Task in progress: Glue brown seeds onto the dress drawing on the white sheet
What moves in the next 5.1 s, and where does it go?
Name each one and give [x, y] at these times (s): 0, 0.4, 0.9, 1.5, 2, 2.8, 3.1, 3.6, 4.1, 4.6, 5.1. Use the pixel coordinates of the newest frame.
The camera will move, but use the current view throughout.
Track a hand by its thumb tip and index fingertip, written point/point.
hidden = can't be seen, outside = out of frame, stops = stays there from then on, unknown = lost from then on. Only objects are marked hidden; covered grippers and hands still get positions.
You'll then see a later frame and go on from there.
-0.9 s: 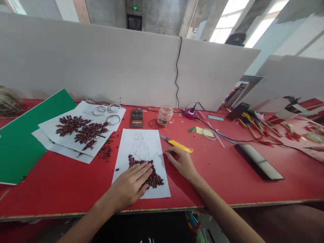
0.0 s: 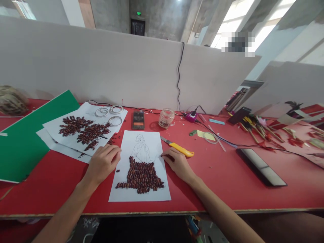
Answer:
white tape roll: [115, 122] [115, 122] [122, 120] [148, 133] [150, 138] [153, 142] [153, 139] [151, 138] [151, 139] [145, 137] [144, 140]
left hand: [118, 152]/[121, 151] [111, 143]/[115, 143] [124, 125]/[126, 126] [146, 144]/[151, 140] [147, 144]/[151, 146] [145, 150]/[151, 154] [149, 142]/[153, 140] [150, 147]/[150, 147] [148, 143]/[153, 141] [148, 145]/[145, 149] [148, 146]/[147, 150]
right hand: [164, 156]/[161, 157] [165, 154]/[162, 155] [167, 151]/[162, 152] [154, 147]/[150, 135] [155, 145]/[154, 133] [157, 142]/[156, 132] [152, 146]/[159, 130] [153, 147]/[158, 131] [152, 147]/[157, 132] [151, 150]/[149, 137] [152, 148]/[150, 142]

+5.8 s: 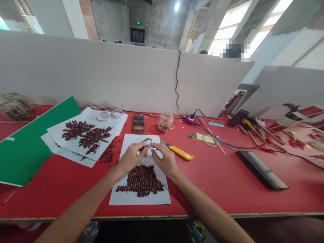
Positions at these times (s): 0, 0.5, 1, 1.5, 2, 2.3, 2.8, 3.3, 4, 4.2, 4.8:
white tape roll: [146, 144] [148, 146] [148, 145] [144, 143] [145, 144] [146, 144] [144, 145] [144, 146] [144, 147] [143, 149] [114, 135]
left hand: [149, 148]/[150, 149] [148, 146]/[148, 153] [151, 149]/[151, 149] [150, 151]/[152, 149] [151, 151]/[153, 148] [151, 150]/[153, 147] [149, 149]/[150, 148] [148, 149]/[150, 149] [148, 149]/[149, 151] [149, 149]/[150, 153] [120, 136]/[121, 133]
right hand: [153, 151]/[149, 144] [153, 149]/[149, 146] [155, 147]/[153, 145] [151, 148]/[152, 150] [152, 148]/[152, 148] [153, 149]/[151, 144] [154, 146]/[153, 149] [152, 149]/[152, 147] [152, 150]/[151, 144] [152, 151]/[151, 147] [162, 155]/[158, 149]

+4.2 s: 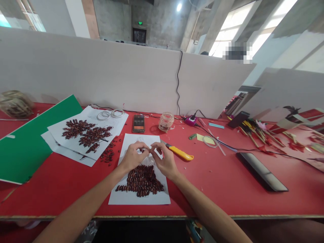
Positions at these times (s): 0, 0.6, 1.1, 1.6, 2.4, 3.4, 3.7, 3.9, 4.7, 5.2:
white tape roll: [143, 148] [114, 134] [116, 137] stops
left hand: [149, 149]/[150, 153] [120, 135]/[122, 133] [147, 155]/[151, 156] [149, 156]/[152, 158] [148, 155]/[152, 157] [149, 156]/[153, 157] [149, 157]/[153, 158] [148, 160]/[156, 159] stops
right hand: [152, 151]/[151, 147] [162, 155]/[159, 149] [166, 161]/[160, 152] [166, 160]/[160, 153] [164, 157]/[161, 152] [165, 159]/[159, 153] [164, 159]/[158, 155] [163, 159]/[156, 156] [163, 159]/[157, 158] [174, 151]/[172, 146]

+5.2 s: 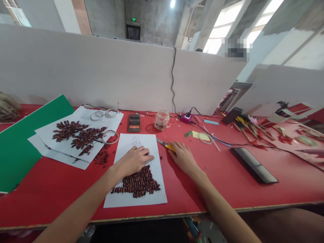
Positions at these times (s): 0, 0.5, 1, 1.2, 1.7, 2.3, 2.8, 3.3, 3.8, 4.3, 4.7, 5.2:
yellow utility knife: [172, 148] [172, 170] [171, 169] [171, 170] [166, 176] [168, 176] [170, 173] stops
right hand: [171, 149]/[168, 144] [174, 168]/[170, 163] [171, 170]/[166, 168] [171, 170]/[166, 168] [171, 180]/[160, 170] [171, 176]/[162, 169] [170, 174]/[162, 168] stops

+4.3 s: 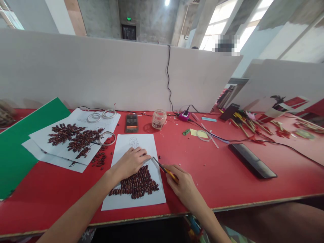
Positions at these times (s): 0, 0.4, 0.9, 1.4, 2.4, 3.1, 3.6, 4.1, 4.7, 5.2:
yellow utility knife: [169, 172] [168, 173] [169, 174] [170, 174] [171, 170] [174, 172] [172, 174] [161, 175] [179, 167] [182, 164]
brown seed: [159, 157] [159, 157] [159, 157] [159, 157] [159, 157] [159, 157] [159, 157] [159, 157] [159, 157] [173, 138]
left hand: [142, 160]/[151, 158] [142, 161]/[151, 158] [142, 160]/[151, 158] [143, 161]/[151, 158] [151, 157]/[150, 158] [150, 154]/[150, 156] [108, 189]/[107, 193] unknown
right hand: [169, 173]/[161, 167] [169, 174]/[160, 167] [169, 173]/[160, 166] [169, 173]/[161, 167] [169, 172]/[161, 167] [169, 170]/[161, 166] [169, 171]/[161, 167] [171, 175]/[166, 169] [186, 163]/[183, 164] [175, 138]/[173, 140]

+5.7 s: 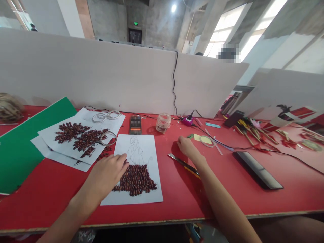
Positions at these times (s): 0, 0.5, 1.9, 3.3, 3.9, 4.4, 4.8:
brown seed: [178, 142] [153, 155] stops
left hand: [126, 163]/[126, 159] [140, 156]/[145, 157] [109, 149]/[111, 152] [107, 150]/[111, 152] [147, 160]/[150, 162] [150, 159]/[152, 161] [149, 159]/[149, 158]
right hand: [175, 142]/[176, 142] [154, 155]/[153, 156] [160, 153]/[154, 152] stops

